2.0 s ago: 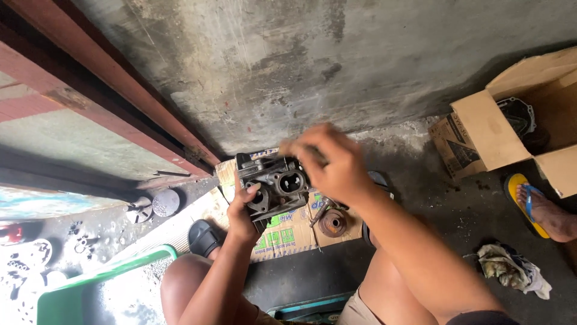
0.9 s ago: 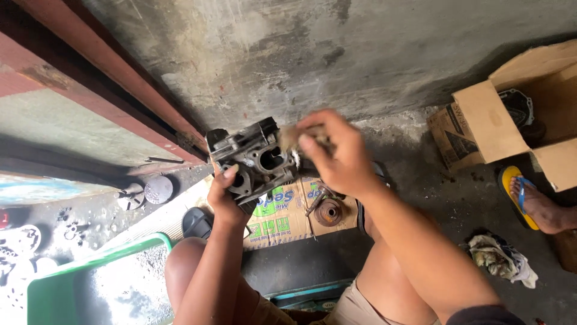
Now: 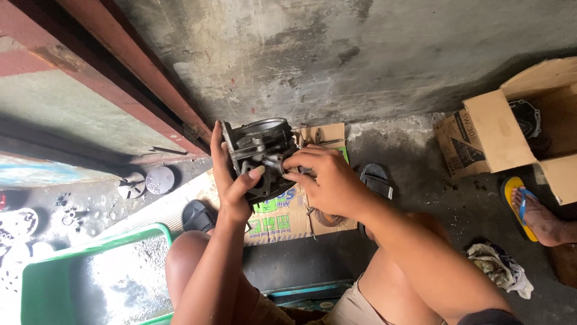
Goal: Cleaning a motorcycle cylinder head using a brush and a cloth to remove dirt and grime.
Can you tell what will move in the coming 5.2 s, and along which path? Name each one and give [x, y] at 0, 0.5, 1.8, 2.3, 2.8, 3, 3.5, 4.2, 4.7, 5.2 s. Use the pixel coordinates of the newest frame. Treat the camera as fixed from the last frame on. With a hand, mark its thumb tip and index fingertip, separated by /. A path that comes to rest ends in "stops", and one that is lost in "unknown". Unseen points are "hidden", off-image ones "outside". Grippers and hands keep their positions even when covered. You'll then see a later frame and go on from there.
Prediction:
dark metal cylinder head: [260, 161] [260, 157] [245, 154] [248, 153] [248, 153] [256, 158] [260, 160] stops
small dirty brown cloth: [301, 169] [299, 148] [277, 151] [267, 163] [284, 154] [270, 164] [282, 161] [283, 151] [295, 145] [284, 155]
left hand: [257, 171]/[217, 122] [246, 165]/[219, 125] [233, 157]/[199, 122] [255, 165]/[199, 123] [257, 164]/[198, 119] [272, 176]/[210, 119] [272, 176]/[215, 120] [268, 174]/[216, 119] [247, 169]/[213, 121] [281, 183]/[222, 120]
right hand: [290, 171]/[281, 168] [302, 157]/[288, 153] [299, 165]/[277, 159] [273, 173]/[263, 155] [297, 162]/[291, 150] [286, 168]/[276, 163] [294, 156]/[294, 146] [301, 156]/[279, 161] [306, 157]/[290, 150] [289, 157]/[282, 156]

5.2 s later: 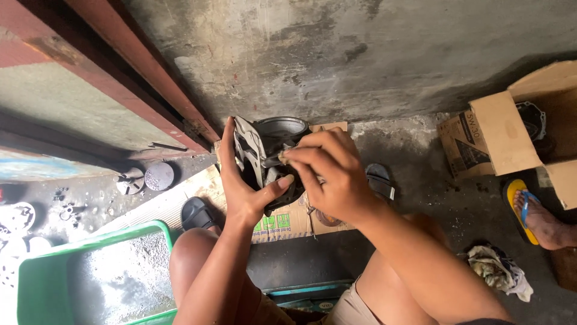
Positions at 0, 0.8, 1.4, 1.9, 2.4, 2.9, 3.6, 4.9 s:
dark metal cylinder head: [265, 161] [261, 158] [262, 161] [262, 163] [274, 165] [275, 165] [277, 165] [270, 166]
small dirty brown cloth: [288, 155] [282, 164] [283, 151] [288, 136] [318, 130] [311, 134] stops
left hand: [285, 184]/[224, 118] [293, 183]/[219, 118] [288, 183]/[222, 120] [291, 189]/[226, 119] [276, 186]/[228, 119] [259, 180]/[234, 120] [259, 175]/[238, 120] [229, 181]/[252, 162]
right hand: [294, 158]/[286, 157] [289, 156]/[286, 160] [286, 166]/[283, 167] [285, 164]/[281, 163] [328, 124]/[320, 125] [317, 138]/[315, 143] [324, 129]/[312, 134] [330, 130]/[310, 136]

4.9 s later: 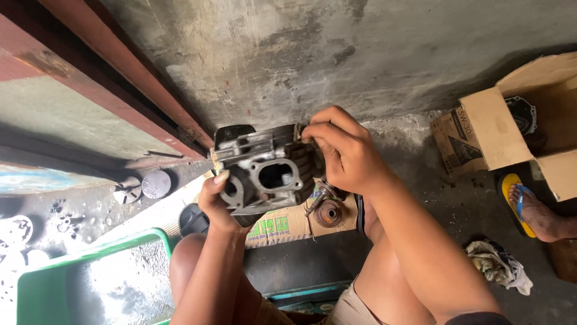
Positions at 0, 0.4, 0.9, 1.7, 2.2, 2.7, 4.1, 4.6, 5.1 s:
dark metal cylinder head: [264, 170] [251, 170] [252, 169] [251, 166] [249, 164] [246, 163] [232, 159] stops
small dirty brown cloth: [304, 135] [298, 133] [302, 133] [284, 143] [289, 138] [296, 140] [272, 151] [281, 145] [289, 137]
left hand: [223, 186]/[246, 166] [206, 171]/[238, 140] [202, 170]/[234, 140] [204, 164]/[236, 136] [201, 163]/[232, 135] [194, 165]/[227, 138] [186, 161]/[217, 138] [183, 162]/[218, 135] [182, 163]/[217, 136]
right hand: [319, 131]/[300, 138] [317, 133]/[298, 131] [319, 131]/[302, 125] [297, 152]/[280, 153] [308, 147]/[293, 141] [309, 137]/[294, 143] [290, 164]/[269, 165] [303, 156]/[281, 152] [302, 144]/[286, 140]

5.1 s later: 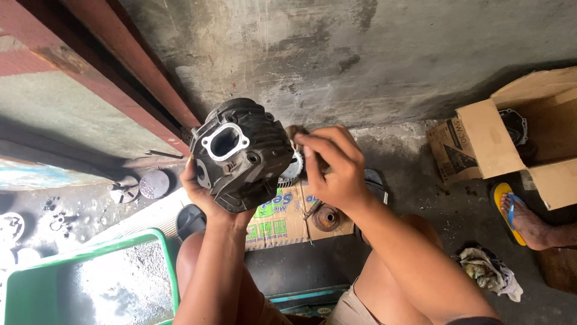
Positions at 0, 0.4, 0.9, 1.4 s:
small dirty brown cloth: [298, 138] [298, 148] [275, 163] [278, 155]
right hand: [311, 146]/[296, 141] [301, 154]/[292, 151] [272, 174]/[268, 171] [279, 169]/[271, 159]

